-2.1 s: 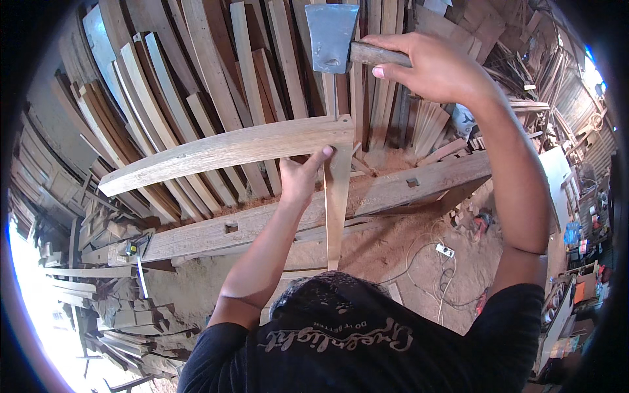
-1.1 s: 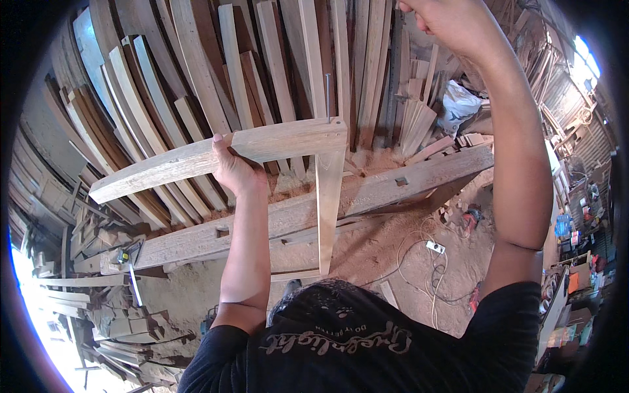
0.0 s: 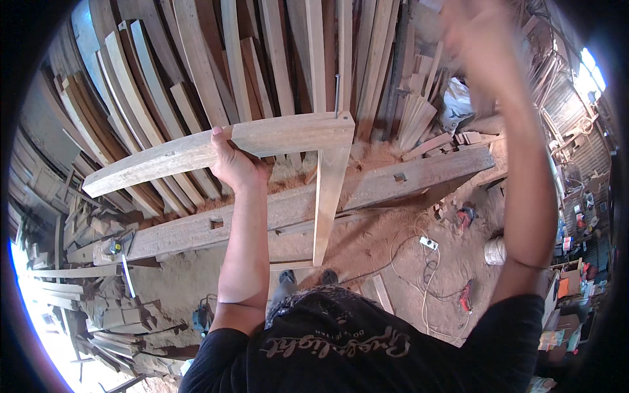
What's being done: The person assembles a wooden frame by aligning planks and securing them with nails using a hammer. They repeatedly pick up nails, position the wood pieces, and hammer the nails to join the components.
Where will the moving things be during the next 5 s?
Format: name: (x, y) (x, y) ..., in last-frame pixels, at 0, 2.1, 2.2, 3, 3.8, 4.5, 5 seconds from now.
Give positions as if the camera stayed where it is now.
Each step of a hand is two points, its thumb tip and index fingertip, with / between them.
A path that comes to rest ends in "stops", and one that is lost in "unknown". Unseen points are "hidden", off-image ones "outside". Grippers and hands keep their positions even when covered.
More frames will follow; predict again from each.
hatchet with wooden handle: (480, 64) (574, 88) hidden (438, 42) (419, 98) (375, 185) (382, 185)
light wooden frame of joined planks: (258, 140) (258, 159) (264, 158) (284, 159) (258, 169) (266, 168) (258, 167)
left hand: (215, 129)/(226, 127) (202, 152)/(220, 144) (206, 151)/(224, 142) (231, 150)/(243, 145) (197, 171)/(216, 158) (207, 163)/(220, 158) (195, 172)/(214, 164)
right hand: (421, 31)/(428, 11) outside/(507, 9) unknown

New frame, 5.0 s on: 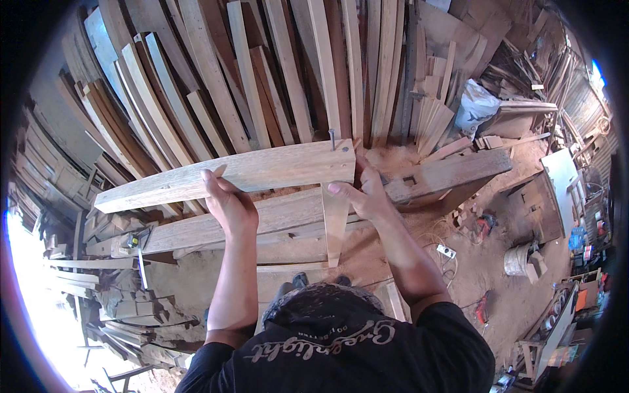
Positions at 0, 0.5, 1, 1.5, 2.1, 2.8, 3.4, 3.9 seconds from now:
light wooden frame of joined planks: (260, 170) (263, 166) (266, 171) (266, 168) (288, 163) (294, 168) (292, 169) (298, 159)
left hand: (203, 173)/(222, 166) (232, 185)/(201, 168) (236, 193)/(197, 179) (247, 193)/(211, 174) (289, 194)/(283, 153) (291, 198)/(279, 158) (294, 195)/(279, 161) (305, 185)/(286, 153)
right hand: (330, 188)/(332, 156) (328, 184)/(330, 155) (327, 187)/(335, 158) (333, 183)/(340, 153) (333, 183)/(338, 154) (343, 185)/(338, 156) (357, 180)/(353, 154) (389, 190)/(394, 201)

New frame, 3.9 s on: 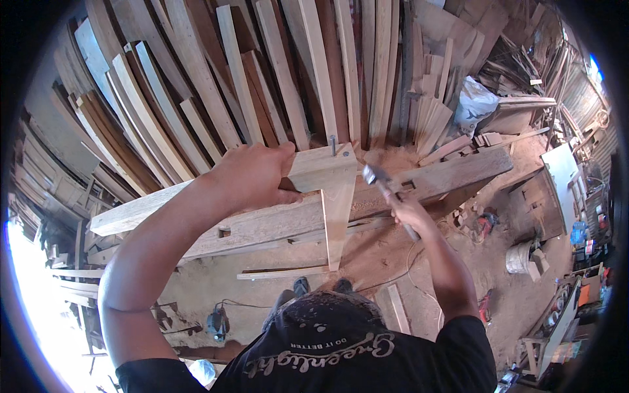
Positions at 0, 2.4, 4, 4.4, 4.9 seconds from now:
hatchet with wooden handle: (388, 194) (485, 28) hidden (572, 86) (479, 51)
light wooden frame of joined planks: (290, 172) (316, 163) (320, 174) stops
left hand: (299, 200)/(278, 166) (311, 189)/(306, 152) (304, 202)/(306, 163) (301, 201)/(304, 165) (299, 203)/(302, 167)
right hand: (388, 196)/(393, 206) (499, 54)/(507, 28) unknown

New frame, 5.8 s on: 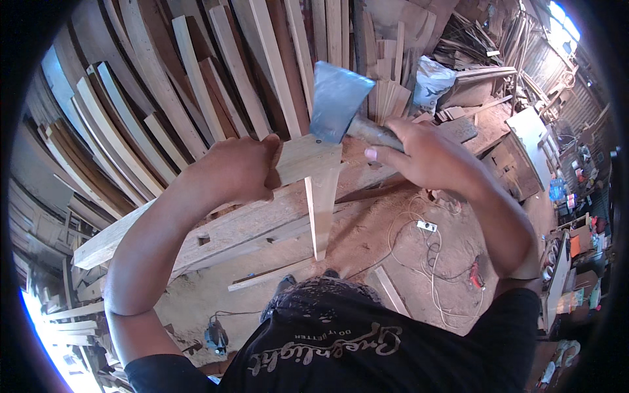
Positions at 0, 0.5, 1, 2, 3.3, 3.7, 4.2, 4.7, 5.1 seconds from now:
hatchet with wooden handle: (359, 125) (371, 184) (367, 178) (366, 188) (366, 188) (366, 188) (366, 188) (390, 141) (386, 48)
light wooden frame of joined planks: (287, 163) (306, 154) (308, 171) (286, 215) (228, 192) (234, 192) (255, 181) stops
left hand: (271, 195)/(266, 150) (318, 168)/(311, 126) (308, 191)/(288, 163) (310, 234)/(282, 187) (205, 224)/(161, 226) (205, 225)/(166, 213) (239, 218)/(208, 188) (236, 224)/(203, 196) (231, 225)/(200, 195)
right hand: (377, 154)/(396, 145) (360, 182)/(364, 188) (352, 186)/(363, 182) (309, 243)/(293, 201) (315, 184)/(319, 148) (318, 183)/(320, 146) (348, 183)/(357, 162) (383, 154)/(385, 148) (378, 84)/(388, 72)

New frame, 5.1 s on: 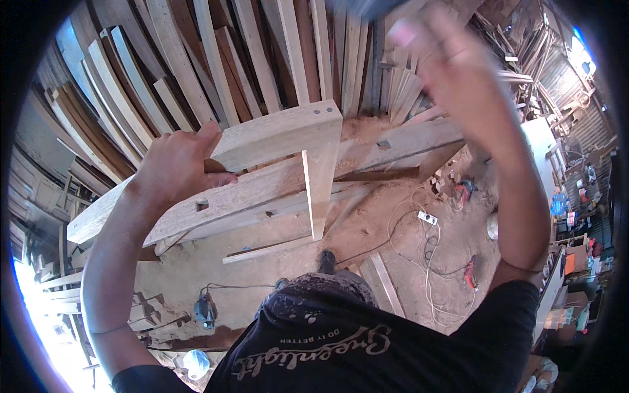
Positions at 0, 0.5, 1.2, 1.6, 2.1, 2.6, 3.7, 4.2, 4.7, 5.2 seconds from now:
hatchet with wooden handle: (401, 18) (359, 93) (371, 161) (374, 165) stops
light wooden frame of joined planks: (260, 140) (257, 141) (269, 137) (267, 154) (207, 130) (210, 231) (279, 246) (256, 256) (268, 254) (331, 235)
left hand: (231, 184)/(203, 152) (229, 178)/(205, 150) (213, 184)/(199, 151) (209, 190)/(207, 146) (130, 207)/(116, 150) (53, 235)/(42, 225) (198, 258)/(208, 260) (210, 262)/(213, 262) (252, 271)/(239, 253) (314, 249)/(314, 233)
right hand: (392, 47)/(400, 43) (362, 101)/(386, 90) (362, 163)/(370, 153) (338, 227)/(332, 205) (308, 234)/(309, 215) (275, 260)/(283, 223) (275, 256)/(273, 240) (294, 254)/(289, 237) (293, 246)/(293, 227) (364, 187)/(375, 186)

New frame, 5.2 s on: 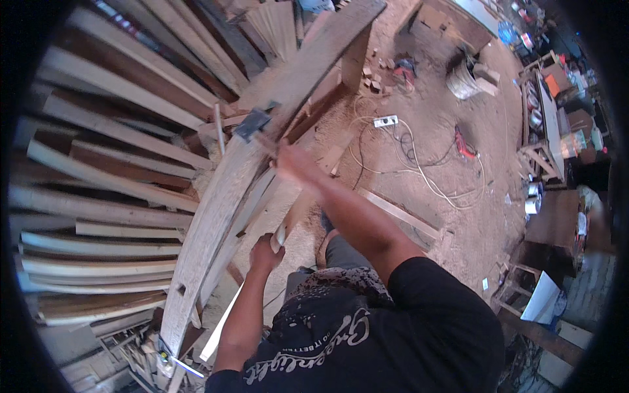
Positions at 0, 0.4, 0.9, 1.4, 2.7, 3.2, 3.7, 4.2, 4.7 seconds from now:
hatchet with wooden handle: (265, 140) (314, 164) (375, 126) (379, 101) (361, 138) (332, 62) (337, 67) stops
light wooden frame of joined planks: (287, 224) (305, 195) (309, 199) (307, 204) (303, 213) (303, 215) (307, 229) (301, 220) (298, 227)
left hand: (282, 249)/(271, 234) (306, 216)/(297, 210) (309, 214)/(299, 200) (308, 216)/(299, 200) (310, 217)/(303, 204) (316, 216)/(305, 201) (295, 254)/(284, 236) (297, 255)/(285, 238) (300, 251)/(287, 238)
right hand: (271, 167)/(284, 153) (318, 182)/(316, 173) (374, 130)/(375, 135) (370, 118)/(375, 119) (362, 141)/(368, 140) (331, 72)/(336, 60) (349, 141)/(337, 123) (355, 154)/(344, 141) (356, 159)/(345, 142)

